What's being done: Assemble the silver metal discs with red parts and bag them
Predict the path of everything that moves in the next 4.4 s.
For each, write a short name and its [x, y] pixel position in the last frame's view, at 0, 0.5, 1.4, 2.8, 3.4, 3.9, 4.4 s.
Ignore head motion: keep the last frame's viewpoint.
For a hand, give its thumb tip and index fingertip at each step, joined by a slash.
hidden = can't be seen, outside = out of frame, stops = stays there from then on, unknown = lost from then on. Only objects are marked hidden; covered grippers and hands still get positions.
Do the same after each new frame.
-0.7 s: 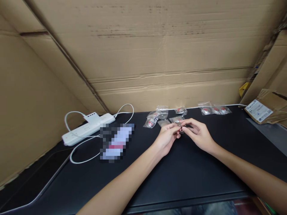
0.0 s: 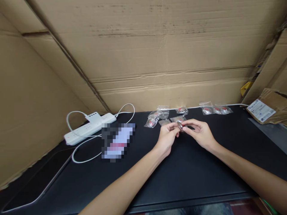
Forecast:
small silver disc with red part: hidden hidden [186, 126] [197, 118] [189, 123] [190, 125] [187, 124]
left hand: [184, 128]/[185, 127] [185, 126]/[186, 128] [190, 130]/[188, 122] [181, 127]/[183, 125] [184, 130]/[181, 128] [185, 132]/[180, 130] [180, 126]/[179, 127]
right hand: [183, 129]/[182, 124] [185, 125]/[185, 126] [187, 122]/[189, 124] [198, 109]/[191, 117] [189, 116]/[188, 122] [190, 116]/[187, 122] [186, 122]/[188, 119]

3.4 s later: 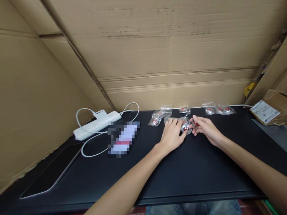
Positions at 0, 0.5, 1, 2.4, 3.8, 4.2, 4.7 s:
silver metal disc with red part: [186, 128] [186, 129] [182, 123] [186, 124] [188, 122] [193, 118] [195, 116]
clear plastic bag: [166, 110] [166, 110] [166, 110] [166, 110] [172, 112] [173, 107] [174, 126]
left hand: [187, 129]/[184, 127] [187, 131]/[183, 129] [183, 125]/[182, 126] [188, 124]/[189, 118] [171, 111]/[168, 109] [169, 99]/[172, 98] [175, 114]/[177, 116]
right hand: [192, 116]/[191, 122] [193, 115]/[190, 121] [189, 121]/[191, 118] [190, 123]/[189, 122] [192, 121]/[189, 123] [197, 116]/[194, 118] [200, 114]/[196, 117]

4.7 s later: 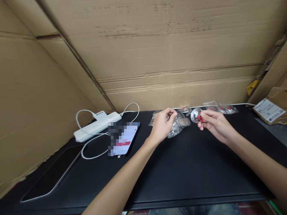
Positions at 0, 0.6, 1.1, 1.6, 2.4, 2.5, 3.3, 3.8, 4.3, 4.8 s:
silver metal disc with red part: [196, 116] [192, 121] [191, 124] [193, 119] [192, 124] [192, 125] [191, 127] [189, 125] [190, 134] [191, 131]
clear plastic bag: [175, 127] [182, 132] [181, 133] [187, 126] [190, 134] [190, 135] [190, 137] [189, 134] [189, 132] [191, 128]
left hand: [176, 114]/[178, 116] [185, 119]/[184, 123] [184, 117]/[183, 121] [191, 125]/[189, 114] [196, 132]/[192, 123] [197, 133]/[192, 123] [197, 132]/[190, 125] [195, 127]/[189, 121] [194, 124]/[188, 125] [192, 122]/[189, 122]
right hand: [201, 114]/[198, 117] [194, 119]/[191, 120] [192, 123]/[189, 123] [197, 118]/[196, 118] [195, 120]/[192, 123] [195, 120]/[192, 122] [193, 124]/[190, 125] [196, 120]/[193, 122] [193, 124]/[192, 125] [196, 120]/[196, 111]

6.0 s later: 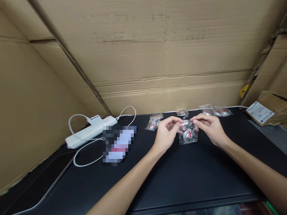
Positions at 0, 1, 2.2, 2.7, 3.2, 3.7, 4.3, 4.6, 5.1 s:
silver metal disc with red part: [188, 136] [187, 138] [187, 143] [184, 136] [185, 130] [192, 118] [220, 109] stops
clear plastic bag: [188, 132] [187, 134] [186, 139] [183, 134] [184, 125] [191, 114] [219, 107] stops
left hand: [182, 122]/[184, 124] [188, 128]/[188, 129] [185, 131]/[185, 134] [181, 126]/[182, 127] [177, 119]/[179, 119] [175, 117]/[176, 118] [174, 117]/[175, 120] [174, 118]/[175, 120] [175, 128]/[176, 122]
right hand: [194, 121]/[192, 120] [189, 127]/[190, 129] [190, 130]/[189, 132] [191, 128]/[187, 126] [188, 132]/[191, 133] [198, 120]/[200, 121] [222, 110]/[225, 110] [224, 108]/[226, 107] [220, 110]/[218, 108]

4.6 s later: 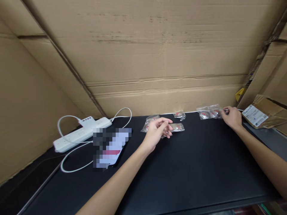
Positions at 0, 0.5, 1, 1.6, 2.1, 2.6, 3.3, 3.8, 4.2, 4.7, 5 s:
clear plastic bag: [177, 127] [177, 127] [178, 129] [179, 126] [178, 133] [171, 128] [174, 125] [175, 127] [175, 128] [179, 132] [178, 130]
silver metal disc with red part: [178, 127] [178, 127] [181, 129] [179, 126] [179, 133] [171, 126] [172, 125] [171, 128] [173, 129] [175, 129] [179, 131]
left hand: [171, 121]/[172, 123] [172, 131]/[172, 125] [175, 136]/[177, 127] [174, 124]/[177, 122] [180, 129]/[178, 129] [167, 123]/[166, 124] [169, 121]/[167, 122] [170, 123]/[169, 121] [172, 123]/[168, 124] [173, 124]/[170, 126] [176, 127]/[173, 128]
right hand: [221, 111]/[223, 110] [216, 113]/[215, 111] [181, 133]/[179, 127] [185, 131]/[181, 121] [184, 131]/[185, 128] [185, 135]/[183, 136] [184, 136]/[179, 135] [184, 136]/[176, 130] [185, 134]/[178, 129] [183, 131]/[180, 129] [184, 130]/[182, 126]

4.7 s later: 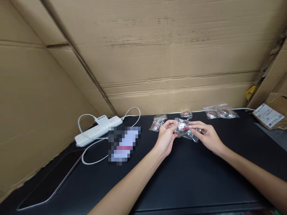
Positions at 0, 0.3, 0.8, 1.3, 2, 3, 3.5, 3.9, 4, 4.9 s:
clear plastic bag: [187, 130] [186, 128] [188, 127] [166, 120] [164, 122] stops
silver metal disc with red part: [183, 127] [187, 129] [189, 127] [199, 121] [190, 131] [183, 126] [184, 128] [185, 128] [186, 130] [187, 131]
small silver disc with red part: hidden hidden hidden hidden hidden [194, 129] [196, 127] [195, 135] [195, 136] [199, 135]
left hand: [181, 123]/[178, 124] [183, 125]/[181, 126] [182, 124]/[180, 123] [161, 116]/[156, 114] [190, 131]/[192, 131] [186, 125]/[184, 127] [185, 129]/[184, 130] [184, 129]/[187, 129] [184, 129]/[187, 129] [192, 135]/[193, 129]
right hand: [191, 130]/[187, 127] [191, 129]/[189, 124] [192, 128]/[190, 126] [203, 119]/[203, 119] [193, 126]/[192, 129] [191, 130]/[191, 128] [195, 126]/[196, 128] [192, 130]/[192, 130] [191, 132]/[191, 132] [192, 133]/[188, 133]

